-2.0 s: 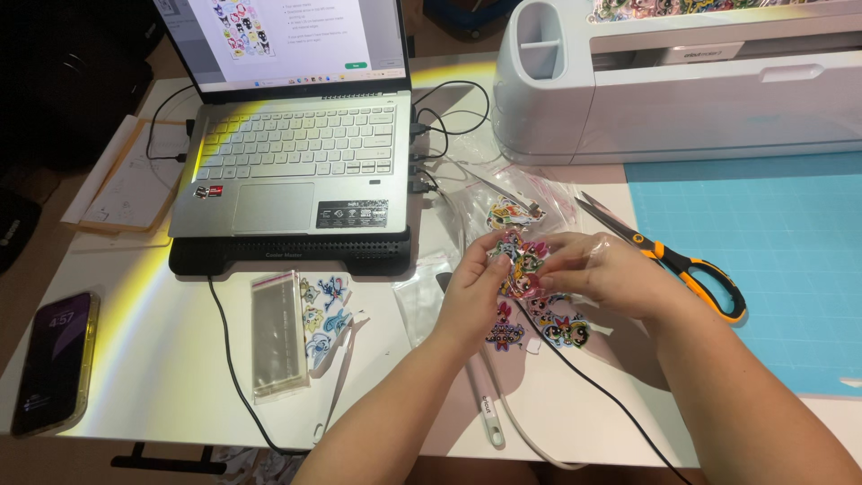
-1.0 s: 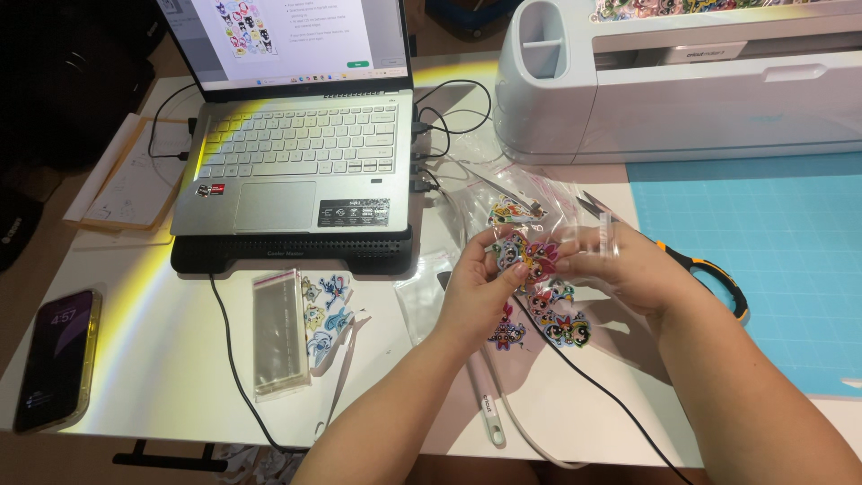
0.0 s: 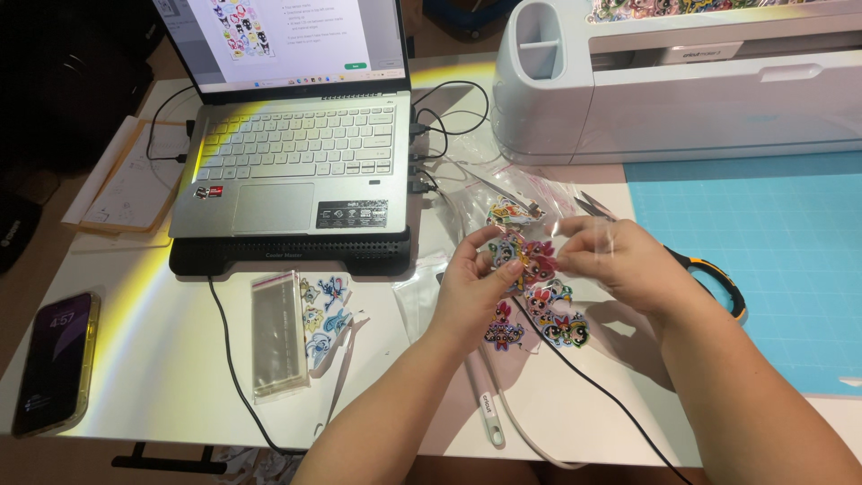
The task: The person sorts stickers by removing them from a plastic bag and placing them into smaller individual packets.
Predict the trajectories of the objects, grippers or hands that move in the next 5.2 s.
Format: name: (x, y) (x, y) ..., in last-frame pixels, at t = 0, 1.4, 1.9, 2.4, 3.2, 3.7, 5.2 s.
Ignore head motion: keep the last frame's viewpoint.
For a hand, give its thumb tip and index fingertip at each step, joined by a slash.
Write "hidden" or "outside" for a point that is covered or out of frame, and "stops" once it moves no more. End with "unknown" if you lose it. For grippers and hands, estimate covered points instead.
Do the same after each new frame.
left hand: (522, 263)/(504, 229) (517, 264)/(503, 228) (519, 263)/(505, 232) (509, 253)/(512, 249) (510, 266)/(518, 247) (492, 254)/(514, 240) (499, 255)/(516, 240)
right hand: (551, 268)/(551, 270) (557, 280)/(547, 273) (542, 270)/(541, 277) (546, 262)/(541, 255) (559, 257)/(545, 256) (555, 269)/(532, 269) (555, 271)/(528, 257)

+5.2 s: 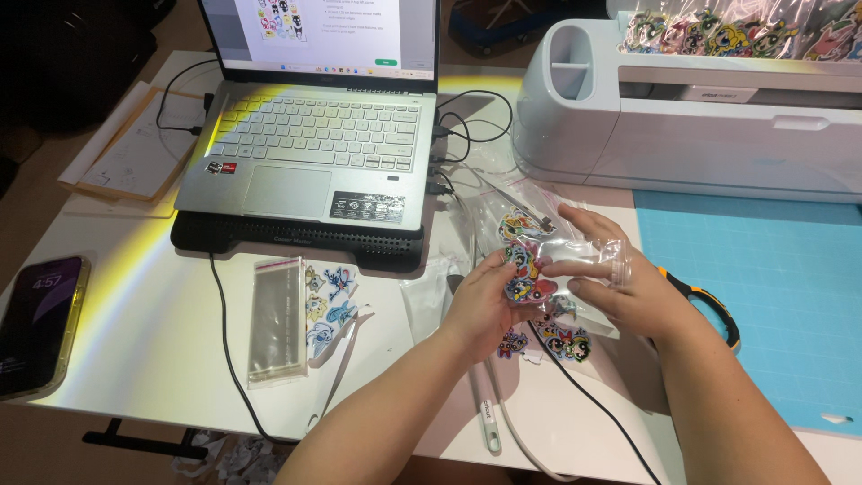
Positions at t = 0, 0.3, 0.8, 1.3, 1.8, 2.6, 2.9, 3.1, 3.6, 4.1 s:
clear sticker packet: (559, 269) (557, 270) (550, 258) (564, 248) (582, 272) (608, 250) (630, 222) (622, 154) (605, 30) hidden
left hand: (514, 264)/(531, 252) (510, 263)/(525, 247) (506, 262)/(521, 243) (525, 263)/(519, 252) (571, 296)/(551, 245) (598, 242)/(591, 228) (610, 234)/(608, 228) (596, 170)/(598, 166) (591, 40)/(595, 35) (649, 48)/outside
right hand: (570, 285)/(545, 269) (567, 294)/(541, 289) (582, 266)/(559, 265) (586, 250)/(607, 200) (607, 261)/(628, 187) (618, 267)/(627, 207) (663, 231)/(683, 183) (683, 237)/(689, 215) (613, 312)/(615, 286) (635, 299)/(639, 270)

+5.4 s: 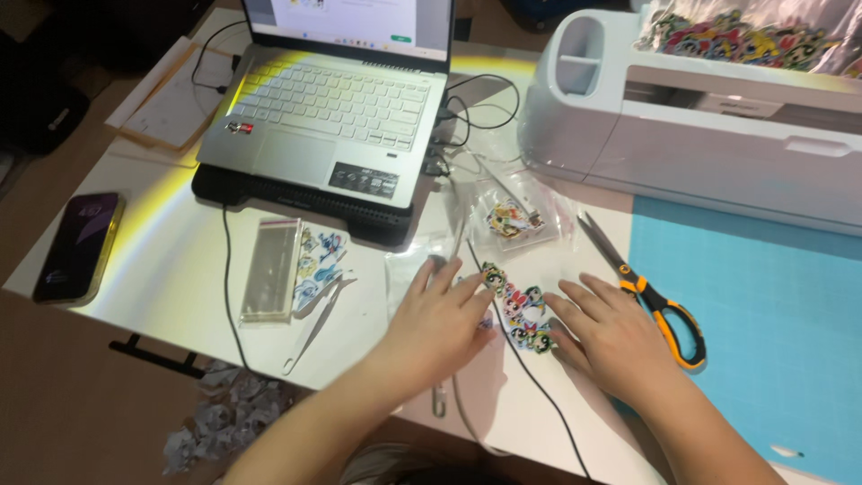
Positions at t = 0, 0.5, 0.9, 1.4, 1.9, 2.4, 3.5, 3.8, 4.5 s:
clear self-seal sticker packet: (408, 273) (408, 273) (408, 273) (408, 273) (408, 273) (408, 273) (412, 266) (419, 268) (455, 268)
left hand: (497, 330)/(495, 286) (503, 363)/(488, 312) (522, 372)/(524, 331) (500, 338)/(490, 274) (477, 311)/(479, 304) (460, 290)/(472, 275) (421, 278)/(403, 242) (409, 280)/(403, 243) (455, 288)/(456, 283)
right hand: (551, 333)/(548, 296) (535, 312)/(531, 286) (637, 294)/(652, 260) (563, 314)/(563, 279) (506, 333)/(506, 313) (488, 315)/(496, 296) (502, 347)/(510, 318) (496, 346)/(502, 331) (533, 260)/(534, 249)

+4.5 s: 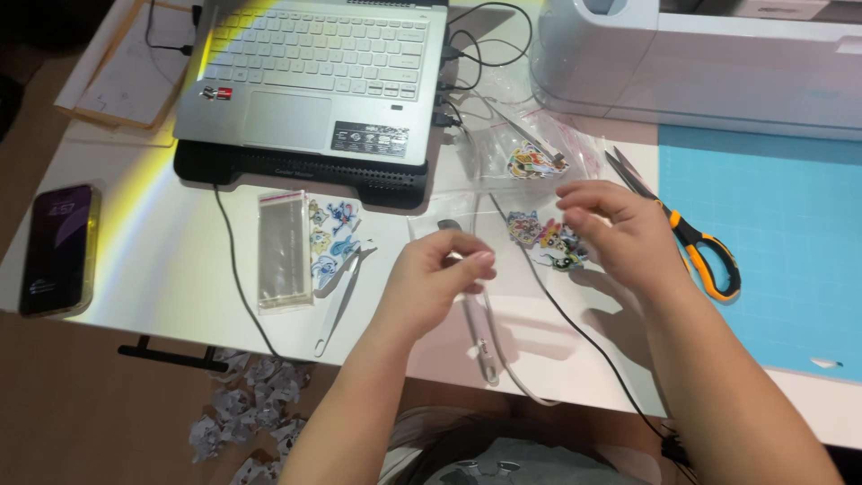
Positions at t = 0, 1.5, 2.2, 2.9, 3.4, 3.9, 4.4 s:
clear self-seal sticker packet: (496, 236) (523, 161) (528, 169) (528, 168) (552, 195) (554, 212) (558, 216)
pink cartoon girl sticker: hidden hidden (552, 232) (572, 221) (596, 214) (582, 215) (581, 217)
left hand: (492, 257)/(490, 252) (482, 146)/(486, 141) (509, 164)/(495, 164) (507, 174)/(486, 156) (545, 203)/(530, 188) (545, 202)/(533, 184) (547, 205)/(538, 187)
right hand: (565, 217)/(564, 206) (537, 237)/(527, 213) (553, 237)/(554, 224) (589, 219)/(581, 204) (609, 218)/(602, 204) (595, 226)/(594, 223) (591, 222)/(593, 225)

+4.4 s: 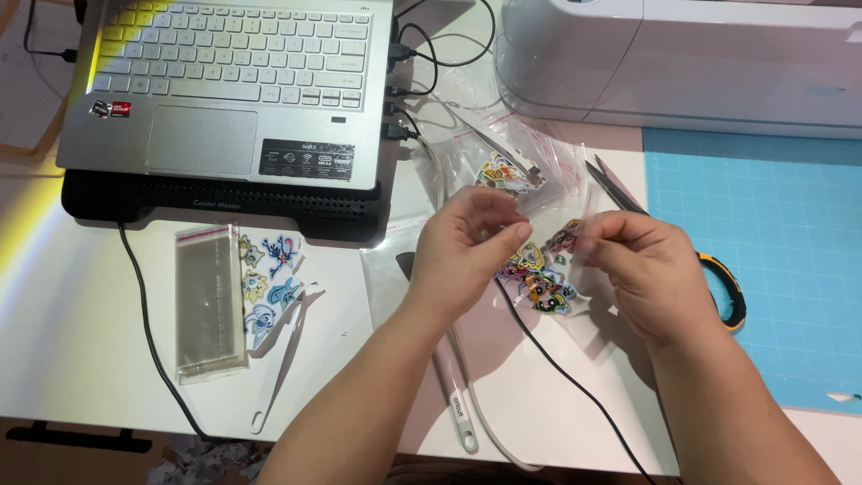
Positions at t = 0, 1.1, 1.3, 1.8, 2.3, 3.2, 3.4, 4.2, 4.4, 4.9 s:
clear self-seal sticker packet: (539, 236) (577, 254) (578, 259) (584, 272) (588, 267) (594, 276) (600, 275) (511, 168) stops
pink cartoon girl sticker: (566, 238) (566, 239) (558, 245) (552, 241) (548, 239) (543, 273) (542, 282) (475, 200) stops
left hand: (526, 230)/(514, 208) (532, 233)/(516, 189) (540, 245)/(515, 192) (537, 239)/(520, 193) (542, 250)/(532, 214) (546, 272)/(553, 230) (553, 257)/(557, 244) (457, 174)/(461, 173) stops
right hand: (578, 245)/(580, 248) (570, 242)/(582, 206) (547, 262)/(553, 224) (551, 259)/(557, 251) (550, 261)/(573, 212) (538, 285)/(547, 215) (549, 276)/(553, 211) (529, 322)/(531, 268) (533, 296)/(525, 267) (523, 304)/(521, 277)

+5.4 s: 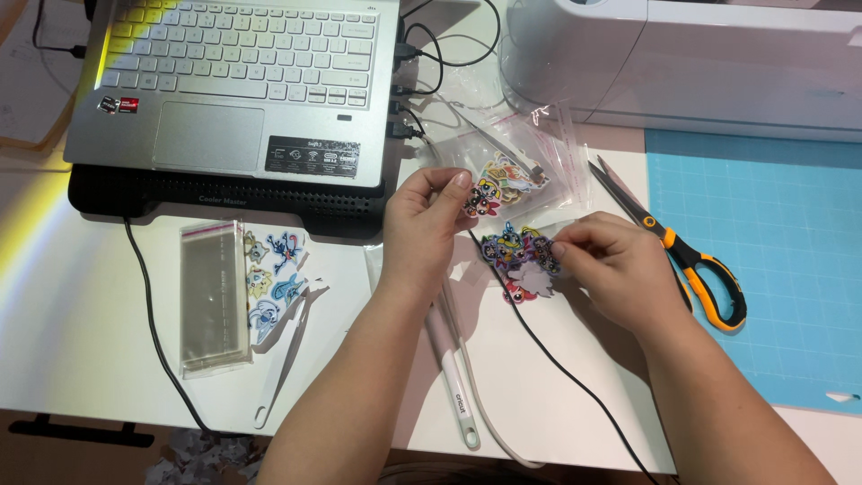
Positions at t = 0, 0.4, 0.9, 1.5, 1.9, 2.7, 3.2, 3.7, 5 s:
clear self-seal sticker packet: (513, 168) (516, 167) (528, 188) (548, 218) (552, 236) (573, 247) (594, 258) (602, 267) (601, 276)
pink cartoon girl sticker: (481, 201) (484, 201) (491, 212) (511, 242) (513, 253) (534, 252) (548, 252) hidden hidden
purple cartoon girl sticker: (544, 252) (553, 256) (541, 277) (592, 240) (595, 249) (585, 253) (577, 245) (562, 264) (544, 253)
left hand: (462, 176)/(464, 175) (464, 175)/(466, 177) (483, 186)/(480, 186) (519, 221)/(502, 187) (529, 228)/(506, 192) (547, 251)/(535, 211) (542, 258)/(544, 199) (551, 254)/(552, 224) (551, 280)/(559, 226)
right hand: (555, 249)/(554, 245) (562, 251)/(560, 214) (557, 280)/(553, 268) (603, 238)/(607, 228) (611, 246)/(618, 243) (596, 251)/(613, 250) (578, 244)/(615, 181) (569, 263)/(584, 216) (564, 267)/(565, 257)

